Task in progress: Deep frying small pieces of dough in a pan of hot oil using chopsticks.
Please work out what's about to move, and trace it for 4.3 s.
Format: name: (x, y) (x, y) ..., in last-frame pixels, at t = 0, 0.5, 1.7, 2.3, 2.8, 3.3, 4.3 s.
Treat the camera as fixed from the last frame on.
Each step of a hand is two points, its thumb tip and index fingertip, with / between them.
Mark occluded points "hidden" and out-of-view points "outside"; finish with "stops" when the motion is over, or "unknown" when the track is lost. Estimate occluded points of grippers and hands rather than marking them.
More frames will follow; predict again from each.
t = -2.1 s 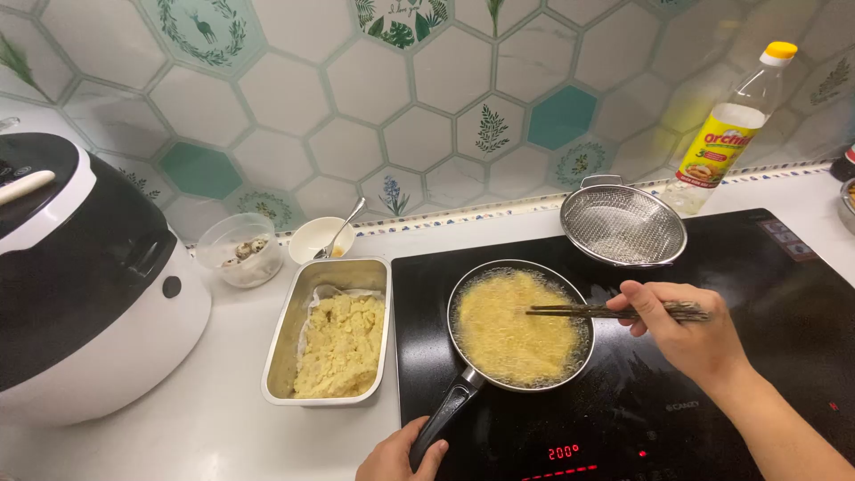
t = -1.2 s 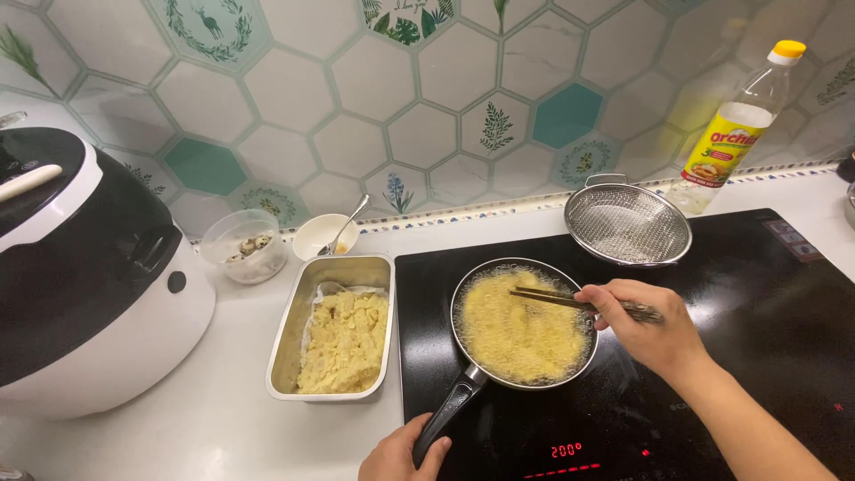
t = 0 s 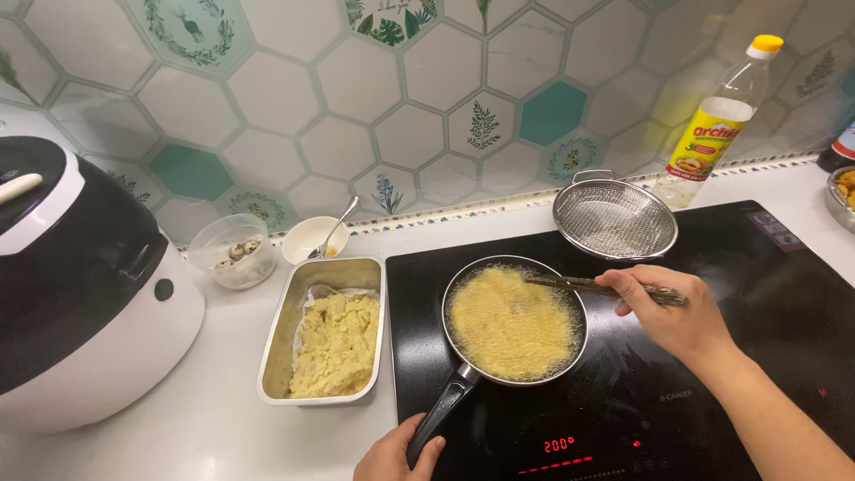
pair of dark chopsticks: (607, 289) (622, 301) (640, 336) (619, 341) (647, 314) (690, 320) (614, 353)
right hand: (612, 281)/(604, 280) (624, 297)/(619, 293) (640, 333)/(631, 322) (609, 345)/(601, 331) (681, 269)/(656, 300) (722, 277)/(696, 304) (599, 340)/(606, 342)

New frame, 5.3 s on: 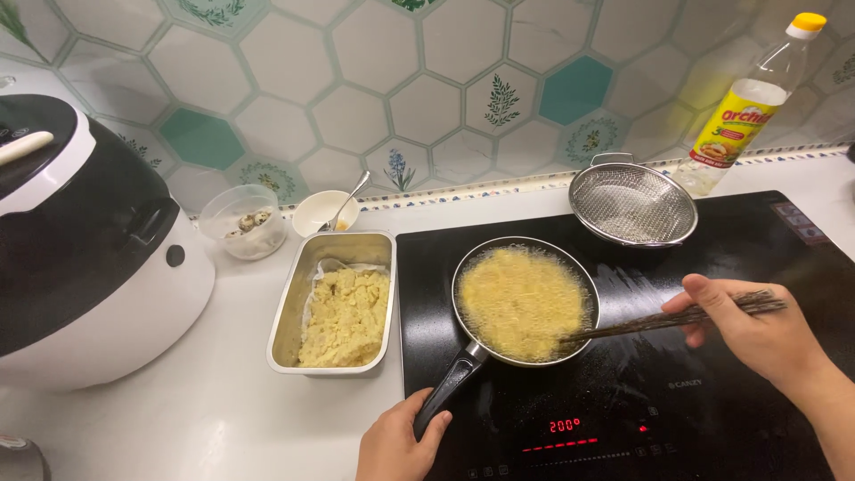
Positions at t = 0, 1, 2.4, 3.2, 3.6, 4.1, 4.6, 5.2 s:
pair of dark chopsticks: (672, 319) (618, 340) (584, 300) (554, 287) (553, 282) (579, 293) (572, 322) (590, 311)
right hand: (691, 286)/(674, 306) (639, 328)/(623, 331) (599, 297)/(587, 290) (563, 276)/(553, 281) (558, 276)/(551, 276) (591, 288)/(579, 284) (585, 309)/(575, 313) (605, 298)/(591, 300)

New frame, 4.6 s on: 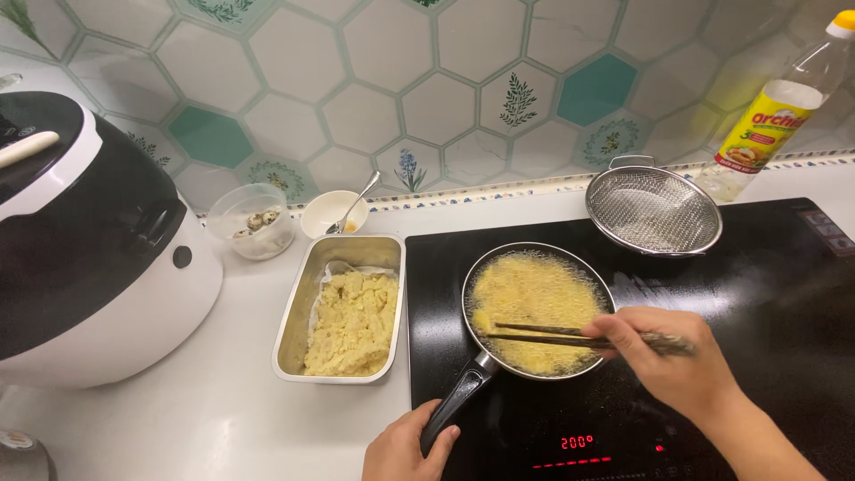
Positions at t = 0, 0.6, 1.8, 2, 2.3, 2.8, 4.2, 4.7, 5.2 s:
pair of dark chopsticks: (590, 338) (609, 326) (593, 334) (597, 334) (603, 309) (610, 287) (617, 272) (634, 260) (629, 270)
right hand: (604, 325)/(593, 328) (625, 313)/(610, 314) (597, 344)/(589, 324) (602, 340)/(591, 324) (613, 307)/(604, 295) (619, 283)/(609, 275) (610, 261)/(606, 259) (663, 233)/(642, 249) (646, 258)/(630, 263)

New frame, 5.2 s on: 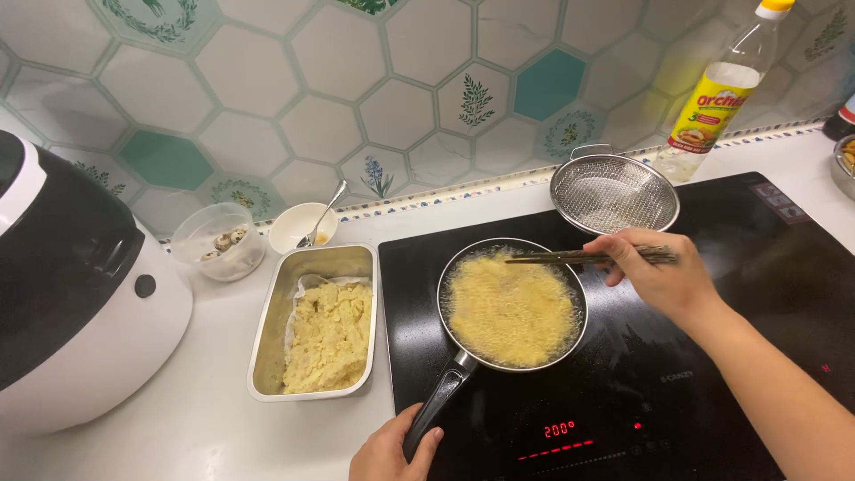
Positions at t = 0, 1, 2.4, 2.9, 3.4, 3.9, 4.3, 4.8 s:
pair of dark chopsticks: (592, 257) (593, 252) (614, 290) (597, 309) (608, 278) (598, 304) (587, 314) (591, 305)
right hand: (605, 243)/(592, 250) (598, 225)/(596, 243) (616, 290)/(611, 285) (579, 323)/(579, 303) (629, 256)/(614, 265) (601, 301)/(595, 295) (585, 314)/(582, 308) (591, 308)/(582, 296)

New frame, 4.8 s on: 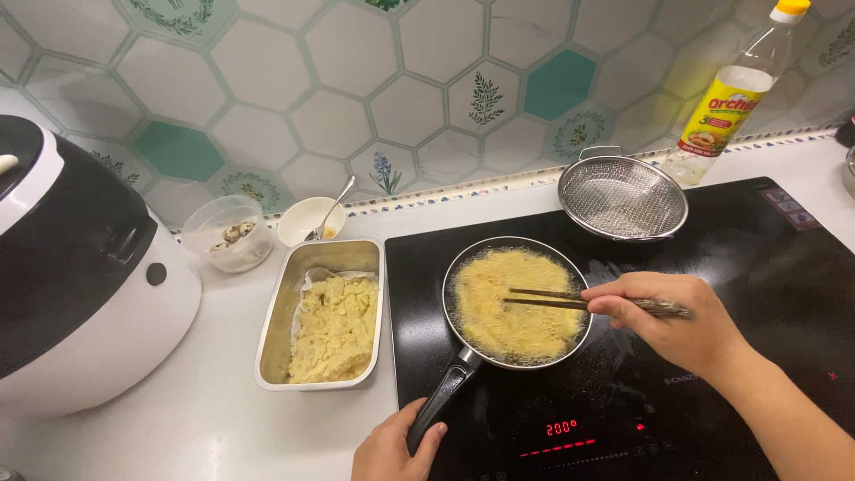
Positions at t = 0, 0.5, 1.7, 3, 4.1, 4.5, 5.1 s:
pair of dark chopsticks: (598, 302) (582, 303) (567, 289) (615, 310) (629, 330) (612, 339) (668, 312)
right hand: (599, 305)/(590, 293) (610, 284)/(588, 293) (586, 273)/(570, 272) (635, 292)/(617, 299) (626, 328)/(624, 324) (597, 344)/(598, 335) (700, 277)/(675, 299)

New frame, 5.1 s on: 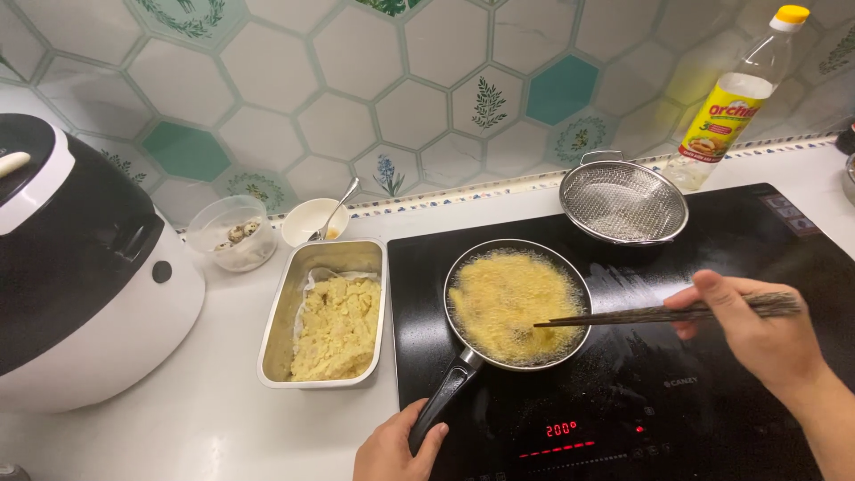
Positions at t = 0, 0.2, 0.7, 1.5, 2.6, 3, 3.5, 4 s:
pair of dark chopsticks: (668, 314) (691, 311) (656, 324) (650, 317) (665, 322) (607, 319) (588, 328) (564, 336)
right hand: (699, 279)/(675, 302) (716, 272)/(695, 294) (669, 309)/(656, 316) (687, 272)/(661, 301) (672, 292)/(662, 307) (615, 322)/(604, 310) (607, 322)/(588, 315) (577, 332)/(563, 323)

